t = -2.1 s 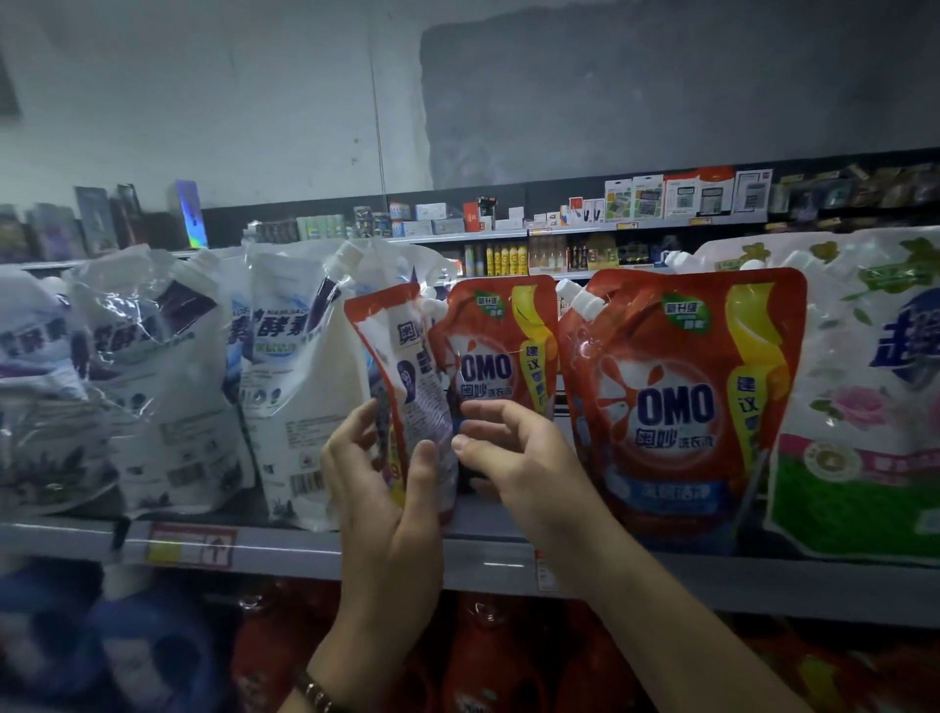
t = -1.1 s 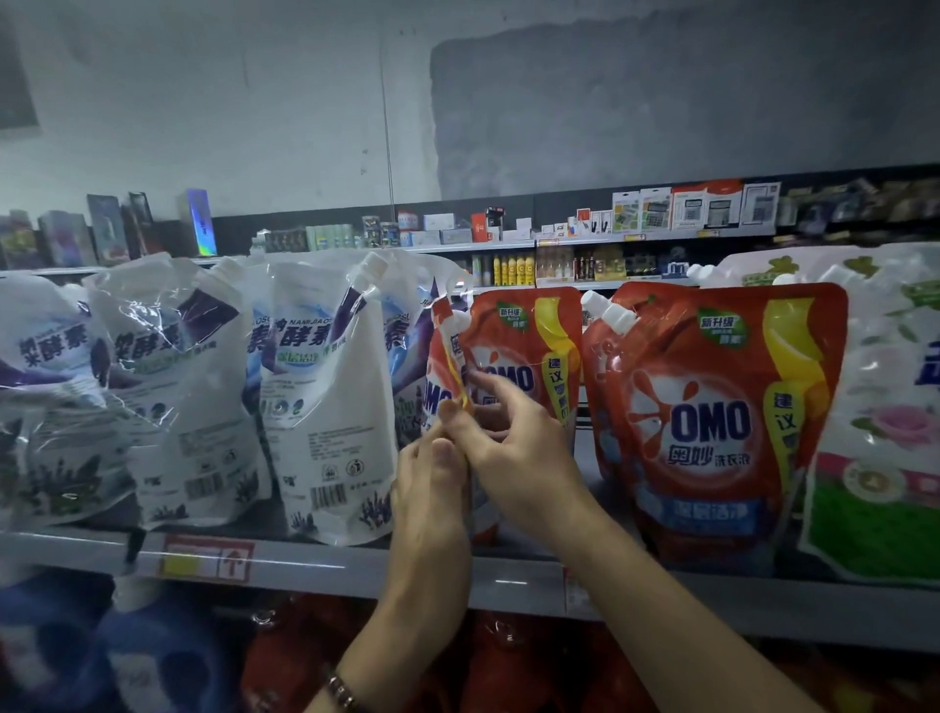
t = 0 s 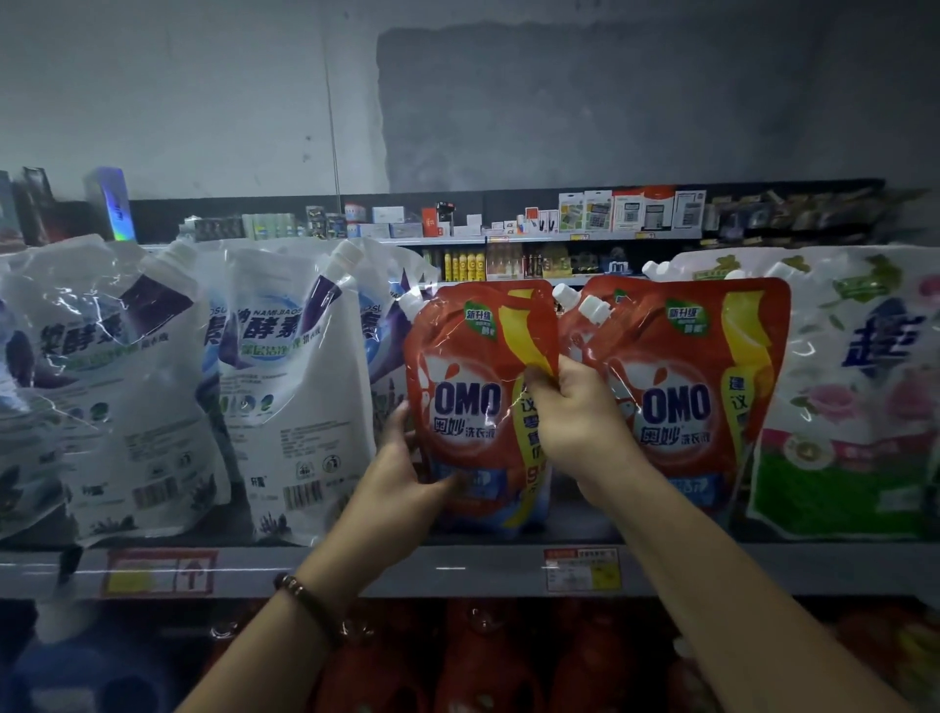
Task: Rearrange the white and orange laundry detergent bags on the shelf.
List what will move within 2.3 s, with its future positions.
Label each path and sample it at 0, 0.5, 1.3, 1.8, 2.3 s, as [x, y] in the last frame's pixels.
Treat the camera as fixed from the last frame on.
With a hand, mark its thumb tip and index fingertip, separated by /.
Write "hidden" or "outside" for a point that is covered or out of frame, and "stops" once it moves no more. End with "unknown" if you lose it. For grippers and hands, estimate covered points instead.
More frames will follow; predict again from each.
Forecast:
orange OMO detergent pouch: [479, 406] [495, 410] stops
left hand: [471, 476]/[431, 399] [494, 485]/[454, 432] [505, 490]/[462, 437] [444, 358]/[408, 298] [461, 260]/[464, 227]
right hand: [530, 358]/[510, 377] [557, 456]/[551, 435] [553, 476]/[554, 461] [616, 368]/[604, 371] [655, 252]/[647, 269]

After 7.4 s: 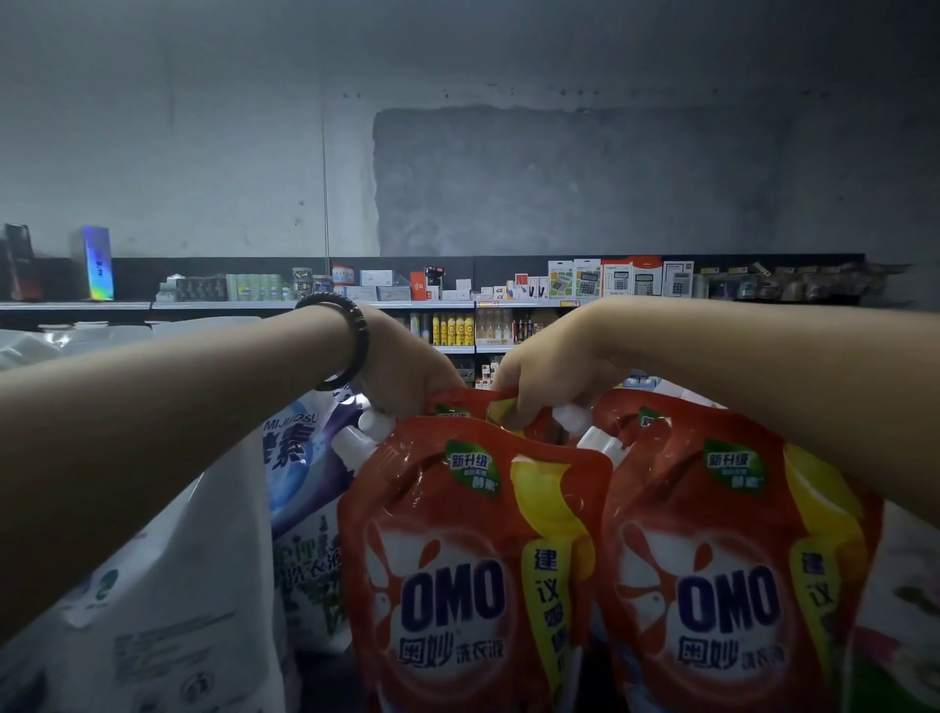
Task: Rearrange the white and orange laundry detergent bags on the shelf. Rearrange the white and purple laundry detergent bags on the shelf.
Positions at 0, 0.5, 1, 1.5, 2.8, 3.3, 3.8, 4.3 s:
orange OMO detergent pouch: hidden hidden hidden [484, 407] hidden [415, 489] stops
white and purple detergent pouch: [169, 588] [169, 588] [169, 588] [169, 588] [169, 588] [169, 588] [169, 588] [155, 548]

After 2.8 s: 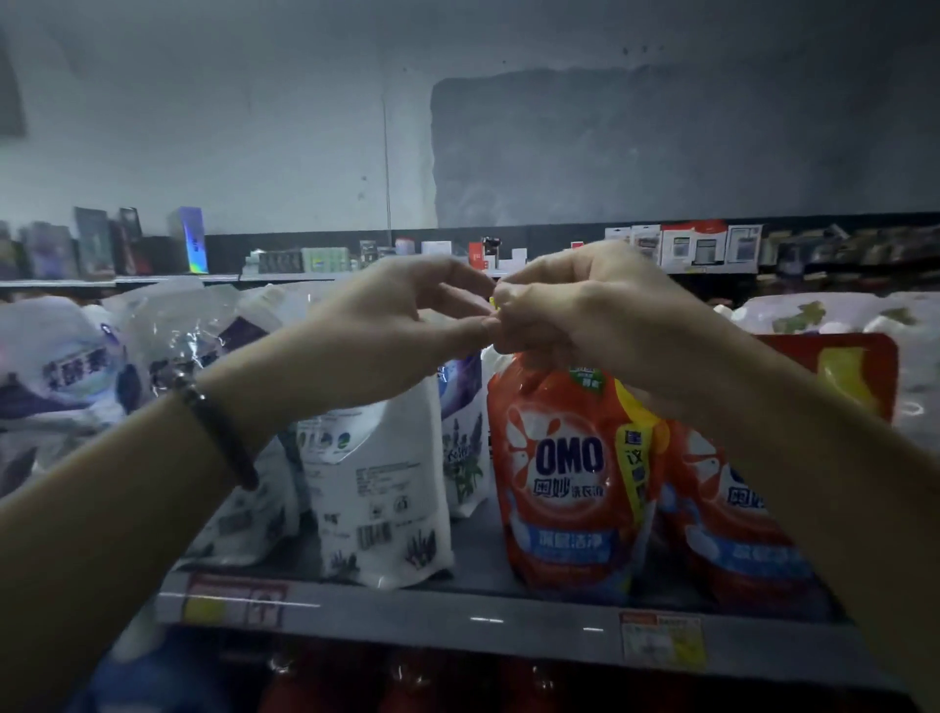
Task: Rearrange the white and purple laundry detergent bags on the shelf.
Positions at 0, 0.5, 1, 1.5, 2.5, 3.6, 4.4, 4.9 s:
white and purple detergent pouch: [374, 441] [374, 441] [374, 441] [362, 424] [341, 408] [358, 400] [397, 431] [397, 432]
left hand: [501, 328]/[499, 297] [373, 445]/[375, 400] [317, 498]/[289, 420] [352, 512]/[288, 430] [328, 518]/[292, 434] [305, 433]/[367, 410] [363, 448]/[368, 421] [368, 483]/[362, 447]
right hand: [498, 294]/[491, 311] [436, 414]/[439, 405] [396, 477]/[427, 436] [397, 474]/[412, 456] [341, 461]/[363, 483] [249, 551]/[294, 409] [365, 528]/[391, 443] [370, 498]/[434, 436]

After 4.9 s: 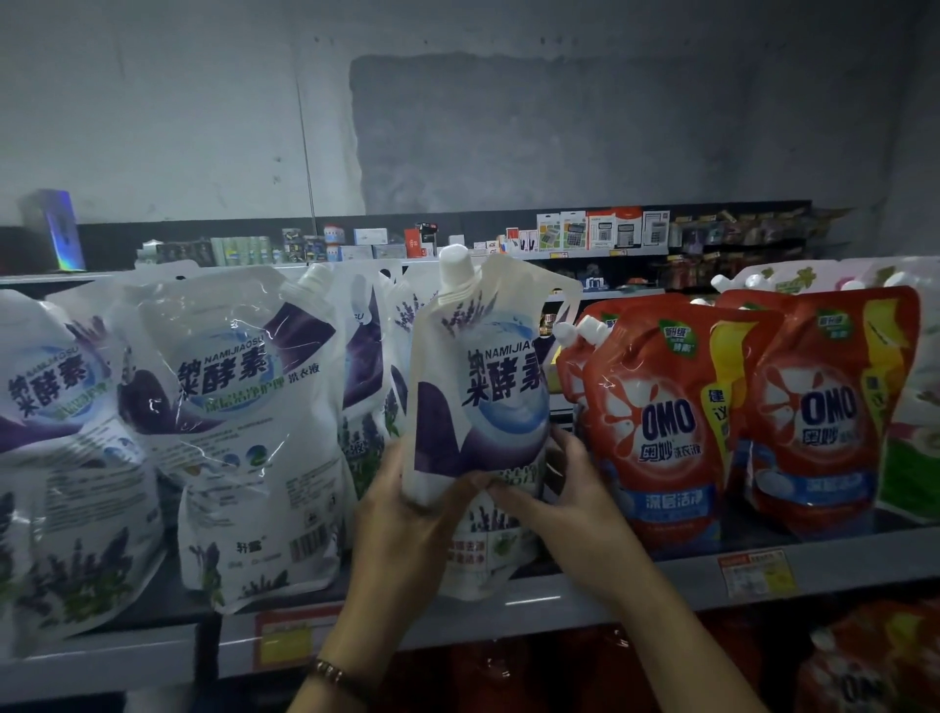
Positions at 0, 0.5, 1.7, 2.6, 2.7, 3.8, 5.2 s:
left hand: [480, 475]/[454, 439] [428, 443]/[427, 496] [477, 552]/[434, 423] [493, 549]/[457, 453] [491, 547]/[456, 459] [461, 506]/[430, 454] [286, 560]/[218, 469]
right hand: [488, 490]/[525, 418] [481, 472]/[513, 407] [487, 467]/[503, 414] [496, 485]/[529, 412] [494, 485]/[531, 411] [504, 484]/[541, 415] [317, 442]/[350, 405]

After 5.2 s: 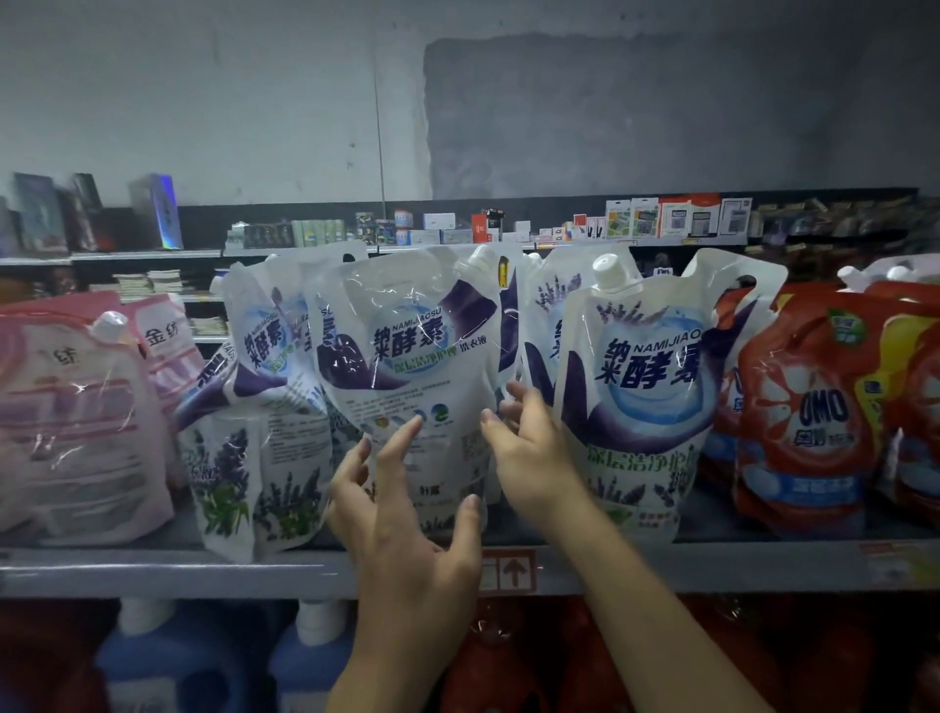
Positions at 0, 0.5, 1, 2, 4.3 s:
white and purple detergent pouch: [413, 385] [413, 386] [412, 387] [396, 375] [407, 398]
left hand: [477, 502]/[433, 419] [489, 475]/[391, 388] [492, 476]/[379, 388] [495, 486]/[341, 384] [446, 457]/[395, 412]
right hand: [483, 405]/[501, 375] [470, 415]/[464, 402] [455, 420]/[447, 414] [429, 428]/[437, 397] [421, 442]/[436, 382]

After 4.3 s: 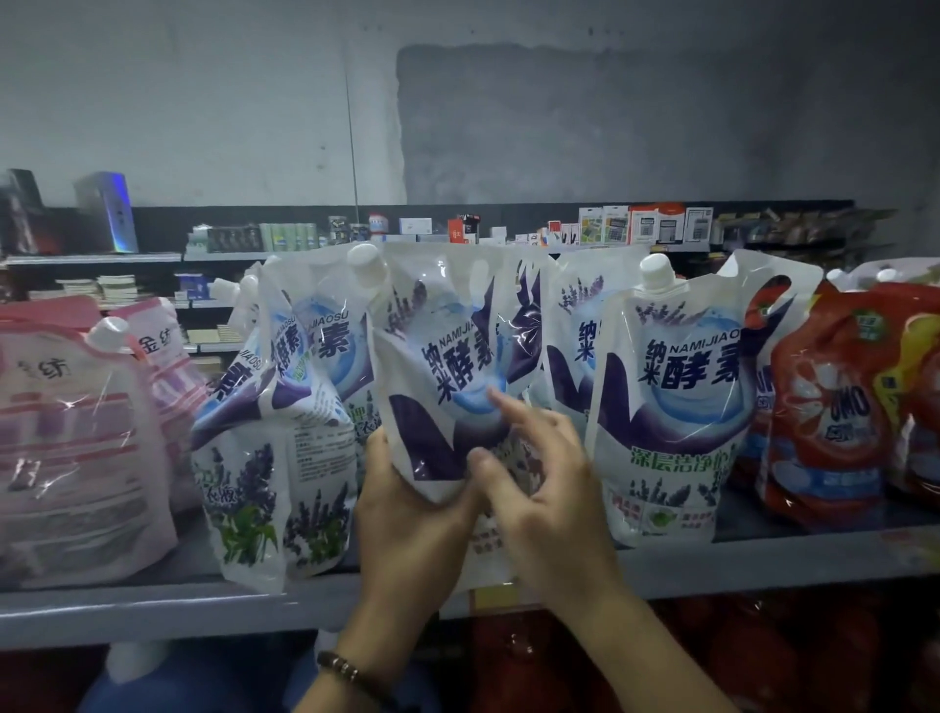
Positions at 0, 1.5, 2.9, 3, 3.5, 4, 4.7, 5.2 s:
white and purple detergent pouch: [452, 404] [487, 386] [505, 391] [505, 391] [503, 391] [493, 397] stops
left hand: [491, 466]/[431, 420] [467, 447]/[467, 414] [509, 528]/[467, 419] [506, 528]/[467, 424] [501, 527]/[461, 418] [446, 528]/[423, 437] [219, 498]/[184, 459] [151, 433]/[184, 387]
right hand: [475, 451]/[487, 387] [548, 401]/[545, 390] [532, 505]/[575, 433] [531, 505]/[576, 434] [539, 501]/[578, 455] [460, 501]/[487, 466] [307, 508]/[345, 458] [250, 485]/[352, 397]

